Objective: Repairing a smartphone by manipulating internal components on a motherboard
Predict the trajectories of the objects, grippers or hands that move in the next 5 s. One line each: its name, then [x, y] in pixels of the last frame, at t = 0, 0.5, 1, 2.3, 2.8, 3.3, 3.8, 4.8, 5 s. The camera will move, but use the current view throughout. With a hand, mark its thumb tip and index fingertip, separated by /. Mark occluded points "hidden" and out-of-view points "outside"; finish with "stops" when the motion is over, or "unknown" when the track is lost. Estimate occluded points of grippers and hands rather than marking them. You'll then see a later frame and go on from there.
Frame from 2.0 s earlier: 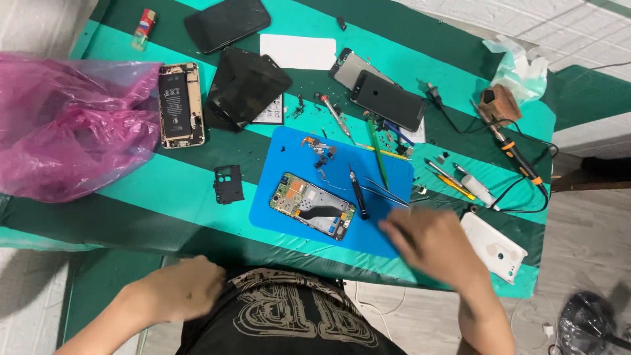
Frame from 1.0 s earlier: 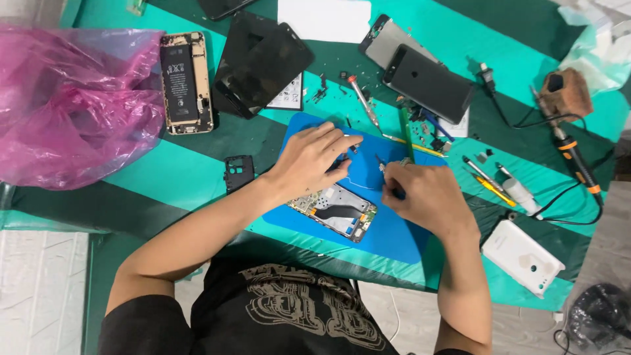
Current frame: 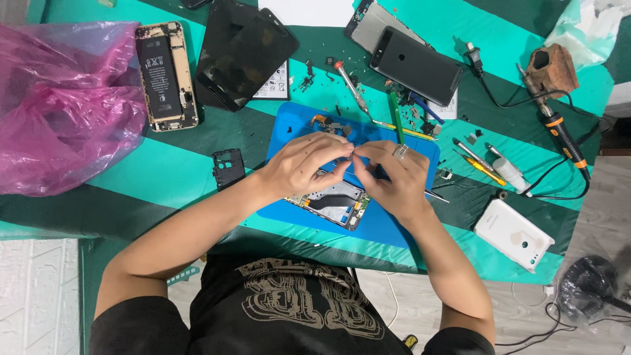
small black phone component: [352, 155] [353, 151] hidden [343, 167] [352, 164] [346, 166] [347, 170] [354, 173] [353, 176]
left hand: [346, 160]/[356, 147] [344, 157]/[352, 148] [332, 142]/[344, 144] [343, 160]/[342, 157] [346, 161]/[346, 163] [344, 162]/[340, 162] [348, 164]/[344, 164] [354, 168]/[350, 169] [355, 169]/[350, 170]
right hand: [355, 152]/[353, 153] [356, 149]/[355, 155] [356, 151]/[355, 156] [347, 165]/[351, 166] [356, 156]/[354, 157] [349, 164]/[351, 160] [349, 163]/[353, 169] [353, 167]/[358, 171] [354, 170]/[358, 174]

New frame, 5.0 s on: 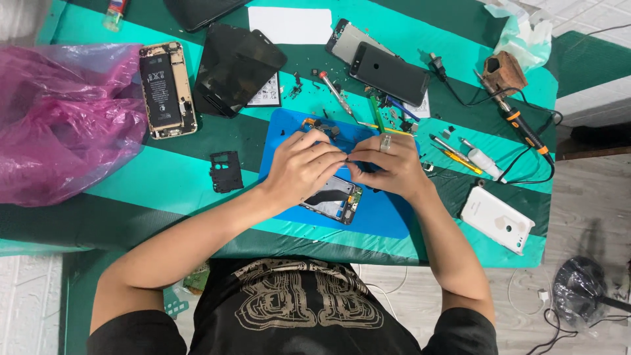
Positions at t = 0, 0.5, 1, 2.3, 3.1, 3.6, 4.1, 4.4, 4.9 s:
right hand: [347, 157]/[351, 160] [350, 157]/[354, 160] [351, 155]/[354, 158] [347, 150]/[350, 154] [349, 159]/[348, 159] [352, 156]/[351, 156] [351, 158]/[350, 158] [350, 161]/[348, 158] [356, 150]/[357, 149]

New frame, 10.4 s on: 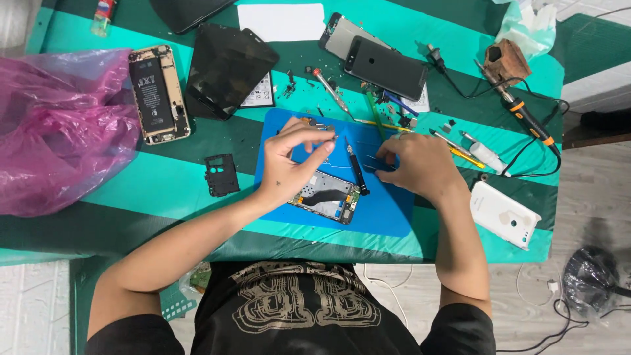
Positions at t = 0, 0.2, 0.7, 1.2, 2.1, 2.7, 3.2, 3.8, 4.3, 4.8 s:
small black phone component: [334, 138] [339, 149] [336, 155] stops
metal tweezers: [383, 165] [379, 162] [355, 160] [349, 158] stops
left hand: [331, 144]/[336, 137] [337, 152]/[341, 149] [335, 155]/[338, 159] stops
right hand: [375, 174]/[385, 161] [368, 169]/[375, 157] [356, 161]/[351, 157] [354, 155]/[348, 157] stops

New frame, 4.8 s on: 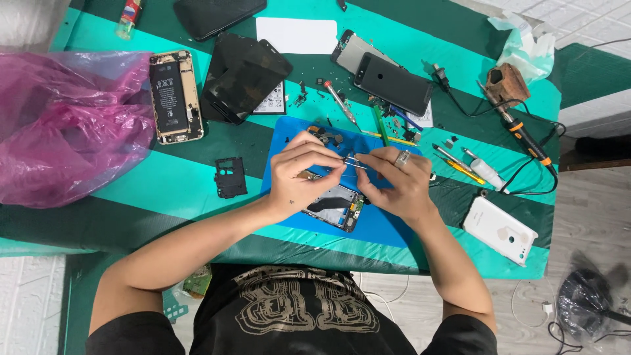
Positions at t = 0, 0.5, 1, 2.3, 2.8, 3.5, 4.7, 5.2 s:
metal tweezers: [361, 165] [361, 164] [361, 165] [363, 166] [367, 165] [384, 173] [385, 166] [388, 164]
left hand: [342, 161]/[345, 166] [342, 161]/[347, 167] [342, 163]/[346, 169] [340, 163]/[346, 167] [335, 155]/[341, 162] [341, 163]/[345, 175] [348, 169]/[348, 173] [352, 171]/[349, 168]
right hand: [362, 162]/[357, 162] [362, 161]/[356, 162] [362, 163]/[356, 165] [363, 162]/[356, 163] [367, 164]/[361, 162] [347, 171]/[348, 162] [351, 170]/[352, 168] [355, 169]/[356, 164]

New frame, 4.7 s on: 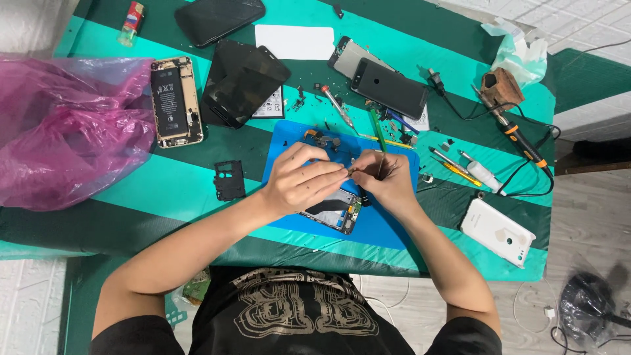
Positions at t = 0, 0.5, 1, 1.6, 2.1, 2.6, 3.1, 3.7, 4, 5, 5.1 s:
small black phone component: [350, 173] [351, 166] [351, 169] [351, 167] [351, 166] [351, 163] stops
right hand: [349, 173]/[350, 171] [352, 172]/[353, 167] [352, 172]/[352, 167] [351, 172]/[352, 168] [354, 168]/[355, 166] [353, 165]/[355, 164] [352, 164]/[352, 164] [356, 163]/[356, 161] stops

